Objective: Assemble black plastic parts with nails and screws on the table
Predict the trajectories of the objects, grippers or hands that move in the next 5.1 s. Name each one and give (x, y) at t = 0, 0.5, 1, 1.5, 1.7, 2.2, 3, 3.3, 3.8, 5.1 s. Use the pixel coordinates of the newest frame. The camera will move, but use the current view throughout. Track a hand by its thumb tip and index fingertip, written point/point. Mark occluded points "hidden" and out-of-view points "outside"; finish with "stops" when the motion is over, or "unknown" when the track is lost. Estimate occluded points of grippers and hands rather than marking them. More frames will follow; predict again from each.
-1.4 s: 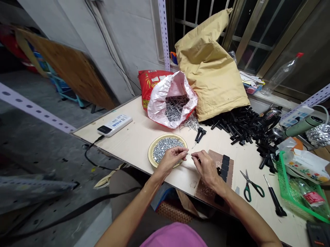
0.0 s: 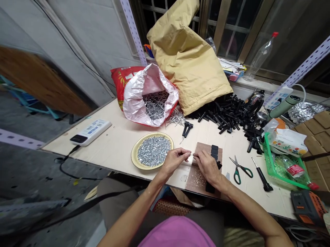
black plastic part with nail: (206, 160) (229, 158) (225, 185) (228, 174) (230, 176) (205, 218) hidden hidden hidden hidden
black plastic part with nail: (185, 128) (185, 128) (185, 128) (185, 128) (185, 128) (185, 128) (185, 128) (185, 126) (181, 134) (178, 146)
left hand: (191, 153)/(191, 154) (201, 162)/(200, 151) (198, 165)/(200, 156) (198, 164)/(201, 156) (198, 165)/(200, 156) (198, 165)/(203, 157) (160, 148)/(162, 152) (159, 147)/(161, 151) (159, 147)/(162, 150) (165, 144)/(166, 146)
right hand: (193, 156)/(192, 157) (220, 153)/(217, 154) (214, 177)/(212, 182) (216, 179)/(212, 181) (219, 175)/(214, 178) (202, 199)/(202, 203) (185, 137)/(184, 140) (183, 132)/(183, 136) (176, 135)/(171, 135) (172, 147)/(163, 143)

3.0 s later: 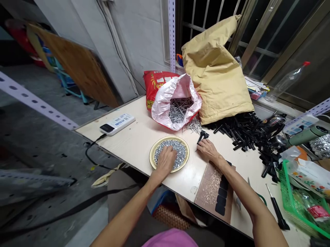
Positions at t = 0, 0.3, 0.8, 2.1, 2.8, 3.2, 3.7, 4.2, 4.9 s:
black plastic part with nail: (201, 137) (201, 136) (199, 144) (196, 157) (198, 159) (200, 161) (205, 165) stops
left hand: (175, 154)/(175, 158) (174, 153)/(175, 157) (175, 152)/(176, 156) (184, 153)/(184, 154) (188, 153)/(187, 150) (189, 154)/(188, 152) (192, 156)/(190, 154) stops
right hand: (199, 147)/(197, 150) (198, 142)/(197, 145) (194, 145)/(189, 143) (190, 157)/(182, 151) (192, 158)/(184, 151) (193, 158)/(189, 158) (193, 158)/(191, 159) stops

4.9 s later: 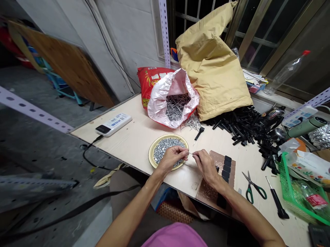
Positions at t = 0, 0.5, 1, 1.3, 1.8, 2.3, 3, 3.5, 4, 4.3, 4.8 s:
black plastic part with nail: (203, 161) (208, 164) (235, 173) (245, 170) (245, 174) (237, 185) (210, 221) hidden hidden hidden hidden
black plastic part with nail: (199, 134) (199, 134) (199, 134) (199, 134) (199, 134) (199, 134) (199, 134) (199, 134) (199, 137) (196, 149) (193, 154)
left hand: (190, 152)/(188, 152) (195, 155)/(192, 154) (205, 167)/(204, 157) (211, 184)/(215, 173) (203, 183)/(213, 173) (202, 183)/(213, 172) (203, 184)/(213, 171) (177, 152)/(180, 150) (175, 151)/(175, 154) (177, 147)/(179, 148) (176, 149)/(177, 149)
right hand: (193, 155)/(192, 158) (199, 159)/(197, 162) (227, 167)/(223, 167) (236, 166)/(233, 170) (236, 174)/(231, 181) (230, 179)/(227, 184) (209, 211)/(209, 219) (207, 153)/(199, 150) (196, 138)/(193, 140) (188, 149)/(183, 146) (183, 153)/(175, 149)

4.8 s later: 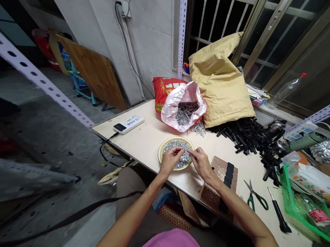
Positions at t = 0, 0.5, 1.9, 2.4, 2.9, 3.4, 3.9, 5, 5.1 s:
black plastic part with nail: (199, 157) (197, 157) (212, 171) (224, 188) (248, 197) (256, 204) (250, 207) (237, 197) (235, 195)
left hand: (184, 150)/(185, 150) (182, 149)/(182, 150) (207, 163)/(202, 164) (224, 181)/(217, 181) (214, 174)/(211, 175) (231, 187)/(231, 189) (239, 188)/(235, 190) (223, 185)/(218, 183) (220, 183)/(216, 182)
right hand: (190, 155)/(183, 150) (187, 154)/(180, 149) (206, 168)/(201, 162) (220, 183)/(214, 179) (243, 190)/(238, 185) (252, 195)/(247, 188) (246, 201)/(241, 194) (237, 190)/(232, 187) (235, 188)/(231, 186)

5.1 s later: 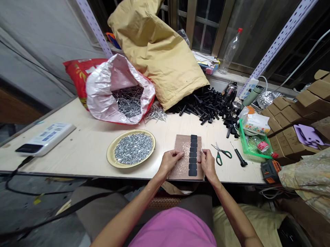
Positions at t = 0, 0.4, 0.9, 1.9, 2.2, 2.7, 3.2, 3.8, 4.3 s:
black plastic part with nail: (205, 157) (197, 156) (195, 159) (195, 155) (193, 153) (193, 153) (190, 154) (200, 146) (197, 163)
brown board with black pads: (186, 157) (178, 156) stops
left hand: (186, 153)/(184, 154) (177, 151)/(175, 153) (185, 150)/(183, 152) (187, 145)/(185, 147) (182, 143)/(181, 146) (180, 141)/(179, 145) (179, 143)/(178, 146) (174, 145)/(177, 143) (171, 157)/(175, 145)
right hand: (202, 152)/(200, 151) (195, 152)/(192, 151) (189, 155)/(184, 155) (188, 149)/(186, 152) (187, 150)/(185, 149) (186, 148)/(184, 149) (184, 149)/(182, 154) (193, 144)/(191, 146) (190, 156)/(190, 162)

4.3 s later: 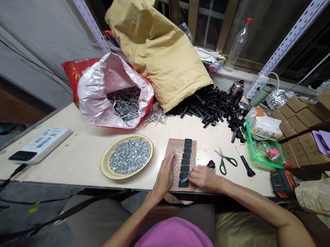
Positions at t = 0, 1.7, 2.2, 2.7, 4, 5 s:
black plastic part with nail: (198, 173) (201, 225) hidden hidden hidden hidden
left hand: (170, 165)/(175, 152) (169, 212)/(179, 204) unknown
right hand: (190, 165)/(190, 172) (187, 205)/(188, 207) (179, 217)/(172, 226) (207, 125)/(206, 124) (204, 117)/(201, 116) (198, 129)/(197, 125)

